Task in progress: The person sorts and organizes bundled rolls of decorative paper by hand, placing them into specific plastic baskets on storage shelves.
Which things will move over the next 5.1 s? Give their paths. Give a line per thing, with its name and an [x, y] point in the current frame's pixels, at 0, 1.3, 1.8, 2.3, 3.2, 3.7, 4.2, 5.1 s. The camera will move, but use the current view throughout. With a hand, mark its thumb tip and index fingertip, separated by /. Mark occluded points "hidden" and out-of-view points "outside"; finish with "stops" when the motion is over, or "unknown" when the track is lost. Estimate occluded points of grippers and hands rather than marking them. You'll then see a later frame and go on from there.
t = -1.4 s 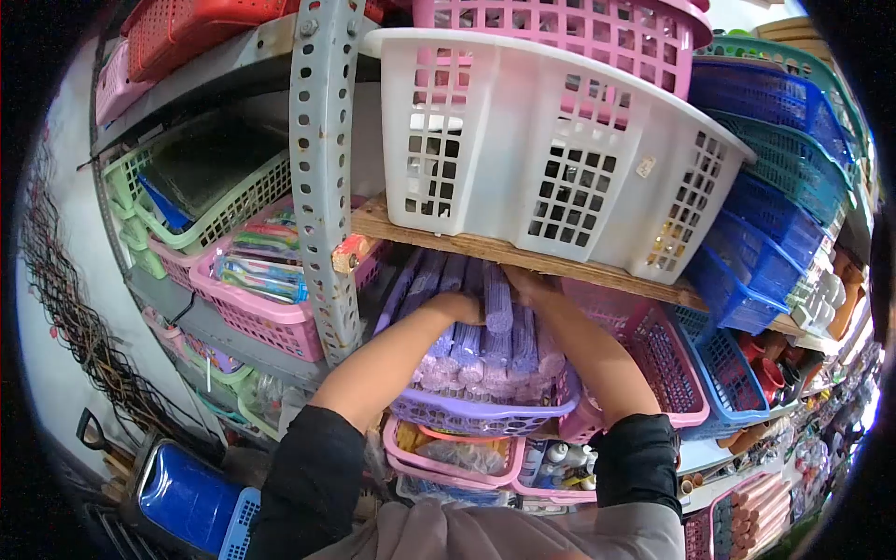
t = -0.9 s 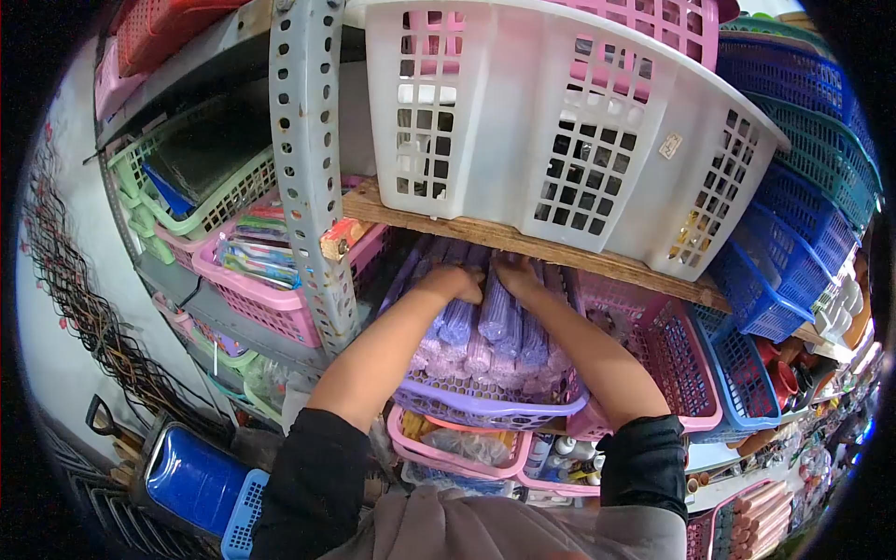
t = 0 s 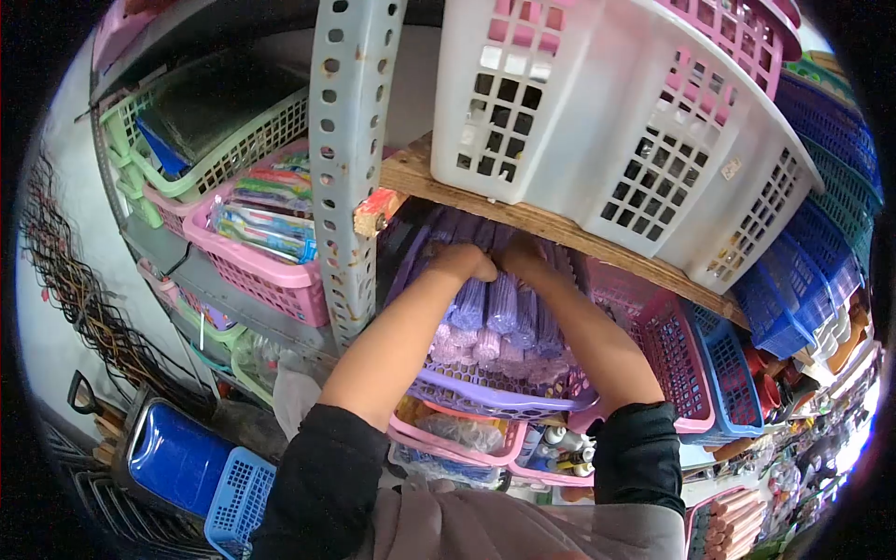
left hand: [486, 269]/[482, 253] [490, 276]/[496, 249] [506, 278]/[492, 242] [507, 282]/[486, 231] [672, 433]/[686, 390] outside outside [734, 536]/[746, 527]
right hand: [490, 249]/[504, 225] [494, 286]/[497, 258] [497, 297]/[517, 258] [526, 295]/[558, 261] [660, 507]/[674, 488] outside outside [733, 545]/[729, 559]

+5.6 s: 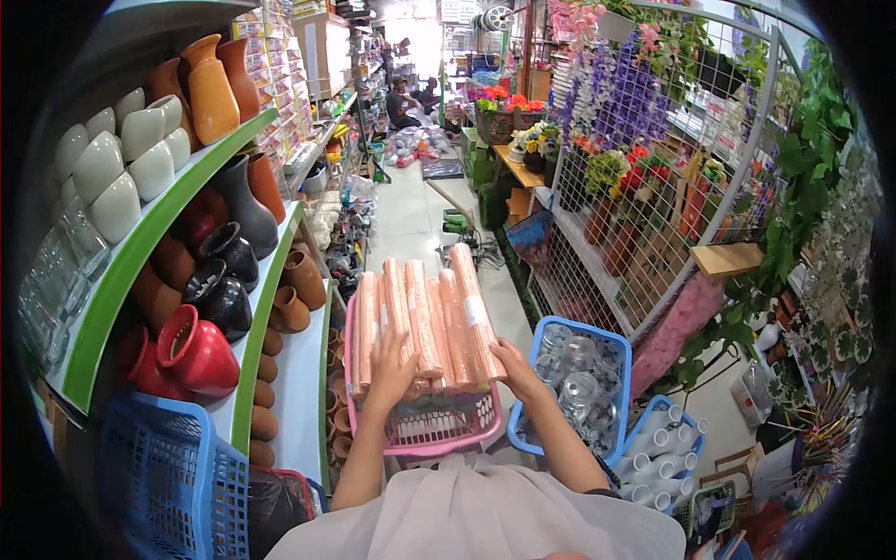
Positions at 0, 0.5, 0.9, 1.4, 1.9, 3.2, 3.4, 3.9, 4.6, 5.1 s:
peach paper roll: [475, 311] [533, 393] [537, 458] [488, 523] [479, 507] [453, 549] outside outside outside [519, 559]
grey fluffy duster: [559, 417] [559, 417] [553, 411] [553, 392] [467, 517] [467, 541] [517, 487] [485, 550] [587, 466] [591, 488]
left hand: [415, 356]/[403, 334] [537, 412]/[547, 391] [538, 472]/[534, 450] [483, 527]/[484, 505] [455, 513]/[481, 504] [436, 558]/[458, 550] outside outside outside/[496, 557] [495, 555]/[527, 551]
right hand: [493, 345]/[484, 343] [548, 444]/[531, 425] [592, 461]/[603, 448] [586, 454]/[595, 440] [563, 535]/[565, 514] outside/[555, 553] [572, 555]/[583, 541] outside/[588, 555] [608, 544]/[617, 535] [618, 557]/[629, 544]

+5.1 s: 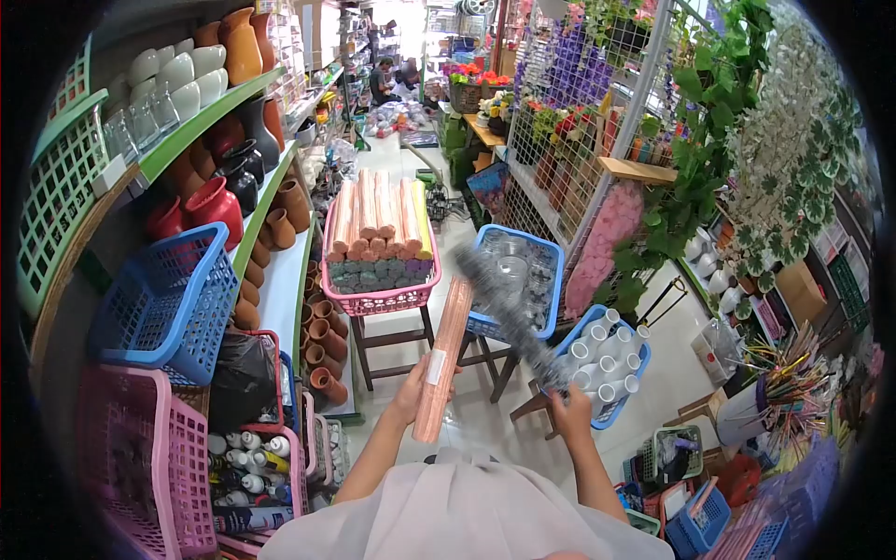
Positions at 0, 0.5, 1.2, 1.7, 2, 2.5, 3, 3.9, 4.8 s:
peach paper roll: [444, 357] [444, 351] [439, 349] [446, 345] [438, 329] [408, 325] [339, 386] hidden hidden
grey fluffy duster: [512, 319] [477, 344] [524, 299] [538, 299] [503, 289] [481, 273] [496, 289] stops
left hand: [423, 352]/[454, 361] [426, 350]/[450, 353] [423, 345]/[444, 353] [434, 343]/[441, 333] [431, 331]/[431, 322] [402, 334]/[395, 325] [375, 397]/[352, 381] unknown
right hand: [548, 394]/[559, 386] [539, 395]/[549, 387] [540, 376]/[551, 371] [546, 356]/[555, 360] [532, 328]/[542, 308] [491, 304]/[492, 291] [408, 416]/[392, 404] outside/[132, 535] unknown

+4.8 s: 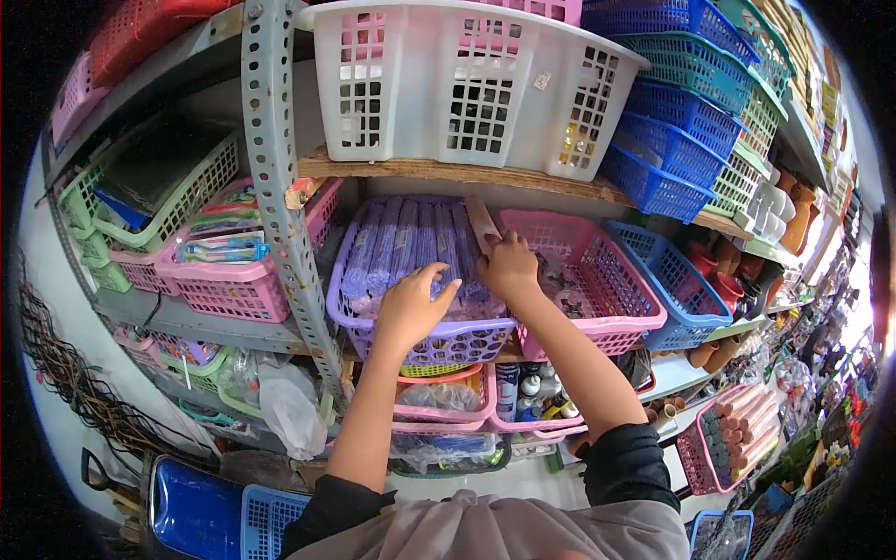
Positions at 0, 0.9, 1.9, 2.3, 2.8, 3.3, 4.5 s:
peach paper roll: [484, 231] [486, 232] [502, 247] stops
peach paper roll: hidden hidden hidden hidden [779, 429] [780, 407] [779, 427]
left hand: [457, 284]/[442, 267] [455, 285]/[442, 269] [648, 353]/[652, 353] [722, 422]/[721, 426] [743, 436]/[744, 437] [748, 406]/[753, 395] [772, 434]/[769, 439]
right hand: [478, 262]/[497, 243] [482, 269]/[497, 243] [702, 423]/[695, 418] [734, 477]/[728, 475] [746, 475]/[741, 476] [761, 416]/[763, 419] [761, 474]/[762, 477]

